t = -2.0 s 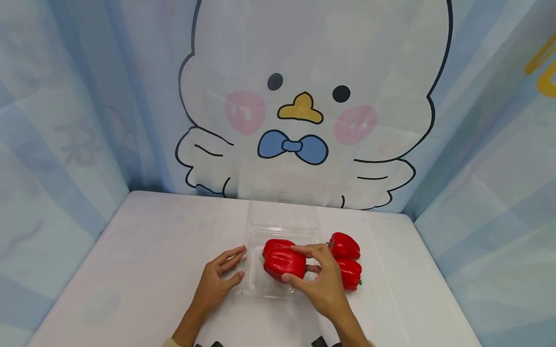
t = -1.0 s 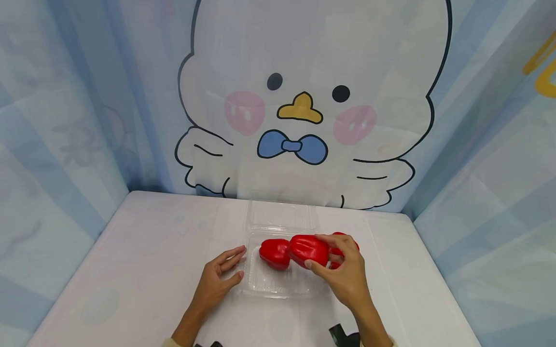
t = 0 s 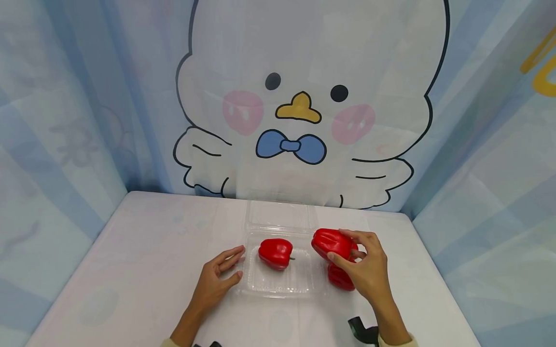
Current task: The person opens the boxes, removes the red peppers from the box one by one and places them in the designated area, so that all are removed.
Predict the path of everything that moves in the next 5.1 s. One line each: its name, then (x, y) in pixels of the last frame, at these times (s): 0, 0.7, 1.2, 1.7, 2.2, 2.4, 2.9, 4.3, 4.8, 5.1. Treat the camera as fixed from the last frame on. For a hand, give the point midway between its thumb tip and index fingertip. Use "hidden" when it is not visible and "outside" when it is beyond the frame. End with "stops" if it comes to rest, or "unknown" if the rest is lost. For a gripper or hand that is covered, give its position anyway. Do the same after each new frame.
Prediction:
red bell pepper: (333, 245) (347, 240) (355, 238) (362, 236) (369, 237) (372, 238) (375, 239) (374, 247) stops
right hand: (336, 240) (351, 235) (359, 234) (366, 233) (374, 233) (376, 233) (379, 234) (378, 241) (379, 240) (375, 236)

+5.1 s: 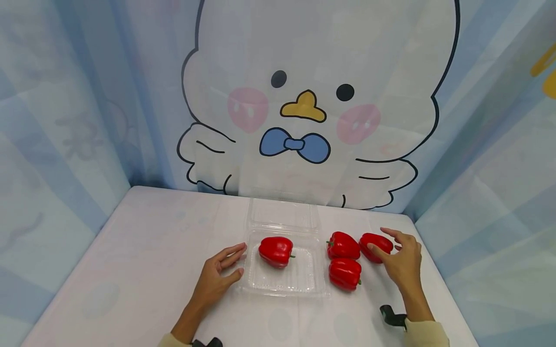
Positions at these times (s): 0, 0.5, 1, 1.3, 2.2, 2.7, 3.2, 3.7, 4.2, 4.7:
right hand: (377, 237) (364, 232) (351, 231) (341, 231) (310, 243) (296, 248) (284, 249) (279, 249) stops

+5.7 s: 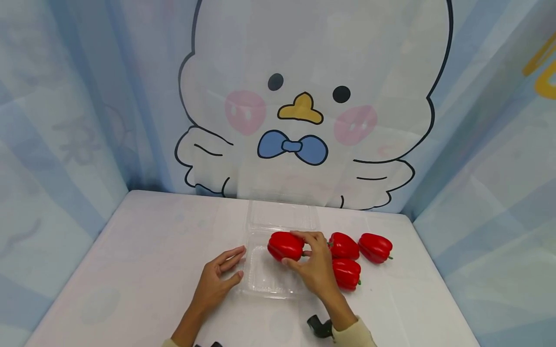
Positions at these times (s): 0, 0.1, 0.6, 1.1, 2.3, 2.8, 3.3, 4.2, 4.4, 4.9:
red bell pepper: (286, 247) (288, 247) (294, 245) (305, 241) (329, 240) (336, 241) (343, 243) (353, 248) (354, 250) (360, 252)
right hand: (289, 245) (291, 245) (298, 243) (309, 241) (334, 239) (342, 240) (348, 241) (358, 246) (360, 247) (364, 249)

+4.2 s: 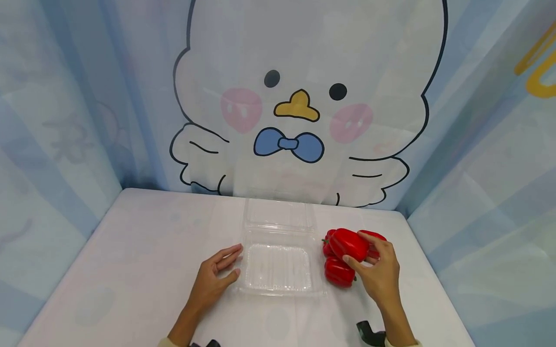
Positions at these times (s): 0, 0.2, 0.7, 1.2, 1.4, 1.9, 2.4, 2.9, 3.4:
red bell pepper: (349, 245) (350, 247) (356, 249) (362, 250) (366, 252) (374, 257) (380, 262) (384, 266) hidden
right hand: (354, 242) (355, 244) (360, 246) (367, 248) (370, 250) (379, 255) (384, 259) (389, 265) unknown

